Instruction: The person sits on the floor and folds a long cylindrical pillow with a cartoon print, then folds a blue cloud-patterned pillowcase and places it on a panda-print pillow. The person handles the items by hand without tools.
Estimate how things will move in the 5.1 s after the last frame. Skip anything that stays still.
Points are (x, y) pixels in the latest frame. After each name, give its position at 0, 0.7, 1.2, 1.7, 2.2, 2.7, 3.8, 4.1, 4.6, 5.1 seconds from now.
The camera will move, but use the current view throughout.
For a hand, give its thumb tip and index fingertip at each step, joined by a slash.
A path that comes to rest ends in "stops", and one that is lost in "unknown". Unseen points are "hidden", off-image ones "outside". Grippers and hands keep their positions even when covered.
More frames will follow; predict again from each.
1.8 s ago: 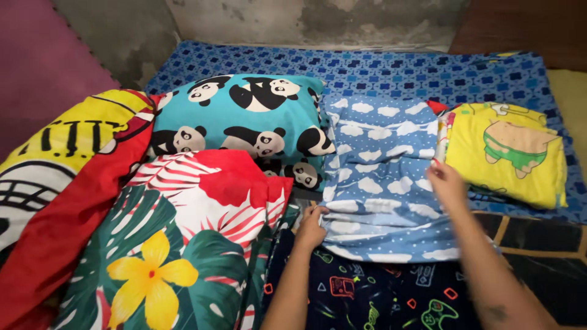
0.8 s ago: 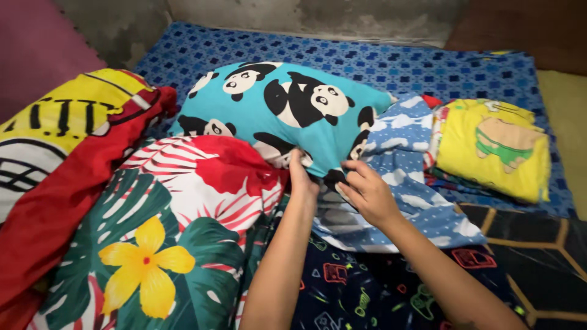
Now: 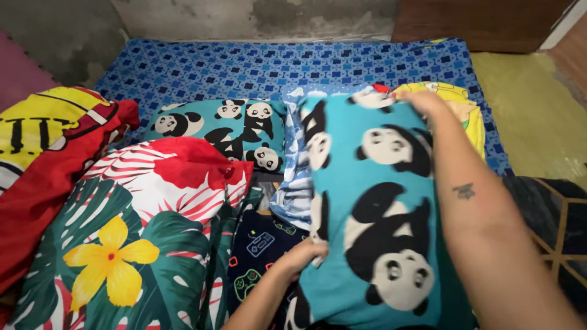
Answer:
teal panda-print pillow: (371, 206) (351, 216) (360, 210) (337, 222) (333, 226) (348, 231) (343, 229) (345, 229) (346, 238) (348, 244)
blue cloud-patterned pillowcase: (295, 165) (295, 165) (342, 99) (351, 93) (349, 100) (353, 103) (345, 111) (340, 111) (339, 119) (330, 138)
left hand: (322, 255)/(320, 257) (289, 194)/(291, 188) (299, 157)/(304, 136) (318, 106)/(340, 86) (292, 122)/(311, 112) (305, 148)/(312, 140) (291, 179)/(291, 165) (319, 138)/(316, 125) (336, 155)/(336, 149) (328, 187)/(326, 188)
right hand: (398, 94)/(409, 103) (374, 133)/(375, 141) (404, 129)/(397, 135) (357, 141)/(351, 148) (359, 139)/(362, 134) (392, 148)/(392, 151) (386, 138)/(388, 134) (369, 140)/(371, 143) (354, 157)/(365, 147) (370, 175)/(365, 173)

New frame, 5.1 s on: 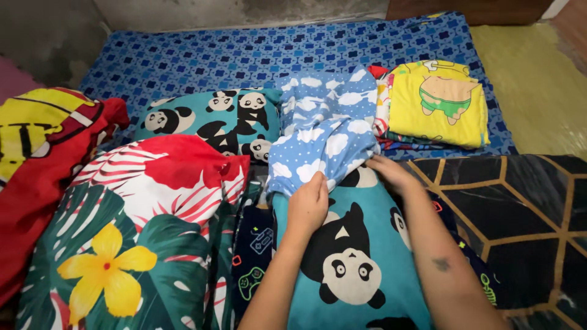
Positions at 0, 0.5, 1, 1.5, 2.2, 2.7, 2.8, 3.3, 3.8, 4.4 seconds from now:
teal panda-print pillow: (349, 234) (352, 218) (344, 186) (343, 184) (358, 190) (377, 182) (377, 182) (377, 190) (367, 168) (339, 190)
blue cloud-patterned pillowcase: (323, 133) (321, 125) (328, 87) (324, 92) (354, 110) (376, 103) (381, 112) (376, 122) (351, 97) (322, 125)
left hand: (325, 181)/(322, 183) (314, 156)/(312, 170) (295, 152)/(289, 151) (335, 104)/(333, 99) (389, 162)/(389, 135) (359, 121)/(357, 122) (364, 139)/(361, 141) (326, 177)/(325, 163) (303, 119)/(306, 107) (271, 160)/(271, 151)
right hand: (367, 163)/(363, 160) (361, 152)/(367, 146) (317, 140)/(331, 114) (321, 140)/(331, 122) (366, 145)/(369, 134) (400, 149)/(404, 142) (403, 149)/(407, 142) (409, 150)/(412, 146) (415, 151)/(416, 149) (414, 155)/(415, 153)

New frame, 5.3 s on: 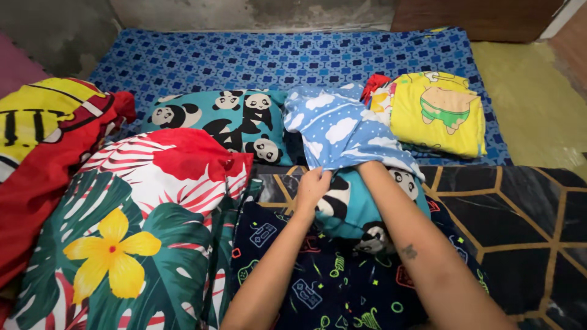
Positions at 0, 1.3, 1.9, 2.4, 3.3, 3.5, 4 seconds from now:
teal panda-print pillow: (353, 192) (399, 177) (337, 196) (352, 186) (323, 188) (310, 198) (311, 203)
blue cloud-patterned pillowcase: (341, 130) (382, 113) (326, 134) (330, 128) (325, 134) stops
left hand: (327, 169)/(325, 175) (360, 175)/(360, 165) (283, 184)/(283, 172) (323, 126)/(311, 118) (360, 194)/(347, 161) (344, 182)/(338, 167) (357, 199)/(347, 178)
right hand: (329, 144)/(340, 122) (410, 125)/(413, 117) (320, 159)/(323, 147) (387, 129)/(380, 131) (371, 148)/(369, 149) (362, 173)/(366, 178) (336, 136)/(345, 125)

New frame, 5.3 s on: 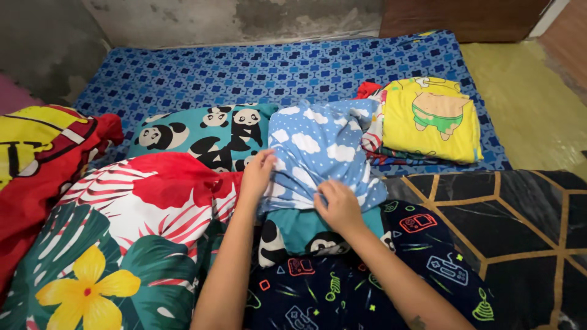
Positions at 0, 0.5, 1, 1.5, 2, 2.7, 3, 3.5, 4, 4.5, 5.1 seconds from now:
teal panda-print pillow: (312, 229) (309, 234) (315, 236) (318, 248) (324, 245) (323, 262) (326, 274) (325, 265) (322, 264) (319, 270) (314, 263)
blue cloud-patterned pillowcase: (319, 156) (319, 156) (300, 157) (312, 156) (304, 165) (312, 178) (320, 187) (307, 179) (317, 169) (305, 175) (301, 172)
left hand: (273, 159)/(277, 156) (262, 149)/(262, 153) (288, 217)/(285, 219) (268, 179)/(267, 181) (257, 177)/(263, 191) (258, 187)/(264, 198) (264, 193)/(271, 203) (273, 198)/(273, 205) (265, 165)/(266, 166) (268, 184)/(269, 188) (263, 175)/(263, 178)
right hand: (314, 198)/(321, 193) (300, 224)/(310, 182) (320, 208)/(315, 192) (312, 237)/(324, 224) (353, 141)/(351, 133) (357, 175)/(355, 183) (366, 207)/(363, 214) (326, 157)/(333, 147) (326, 166)/(334, 173) (323, 164)/(332, 172) (292, 158)/(294, 152)

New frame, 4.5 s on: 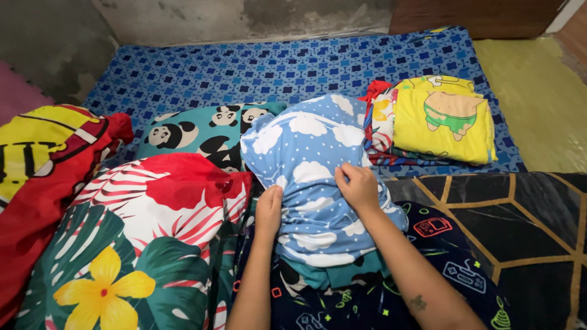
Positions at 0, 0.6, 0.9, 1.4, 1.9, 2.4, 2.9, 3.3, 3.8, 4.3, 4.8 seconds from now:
teal panda-print pillow: (330, 275) (325, 269) (325, 270) (327, 264) (328, 269) (327, 275) (321, 264) (332, 270) (331, 276) (338, 262) (335, 267)
left hand: (278, 188)/(280, 190) (274, 178)/(273, 181) (273, 172)/(262, 164) (279, 166)/(279, 171) (284, 202)/(283, 208) (268, 162)/(264, 164) (263, 159)/(266, 160) (284, 192)/(282, 203) (296, 187)/(277, 176) (287, 193)/(277, 182) (283, 192)/(282, 192)
right hand: (335, 169)/(344, 176) (304, 163)/(306, 156) (309, 171)/(315, 176) (339, 154)/(343, 162) (338, 156)/(343, 160) (311, 187)/(320, 188) (295, 166)/(298, 159) (290, 175)/(288, 168) (307, 190)/(313, 192) (364, 150)/(368, 142) (382, 161)/(380, 167)

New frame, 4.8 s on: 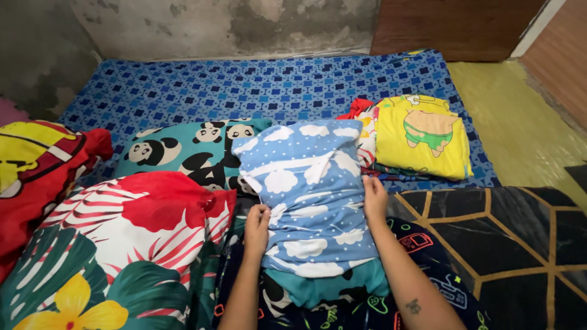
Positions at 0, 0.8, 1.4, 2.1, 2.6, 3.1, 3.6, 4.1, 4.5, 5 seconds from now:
teal panda-print pillow: (321, 288) (326, 300) (332, 295) (330, 294) (342, 282) (387, 204) (343, 205) (311, 226) (309, 235) (285, 276)
blue cloud-patterned pillowcase: (310, 197) (311, 208) (319, 205) (316, 201) (323, 187) (344, 135) (306, 154) (300, 160) (300, 161) (306, 190)
left hand: (268, 211)/(267, 211) (269, 217)/(263, 222) (278, 201)/(274, 201) (281, 223)/(276, 223) (291, 227)/(276, 212) (315, 199)/(301, 180) (298, 219)/(277, 203) (268, 218)/(238, 197) (295, 179)/(285, 169) (343, 245)/(338, 244)
right hand: (366, 179)/(365, 185) (361, 200)/(360, 188) (366, 176)/(364, 176) (362, 191)/(374, 192) (359, 169)/(363, 166) (321, 135)/(323, 130) (269, 183)/(270, 176) (298, 231)/(308, 195) (293, 245)/(305, 209) (306, 249)/(312, 221)

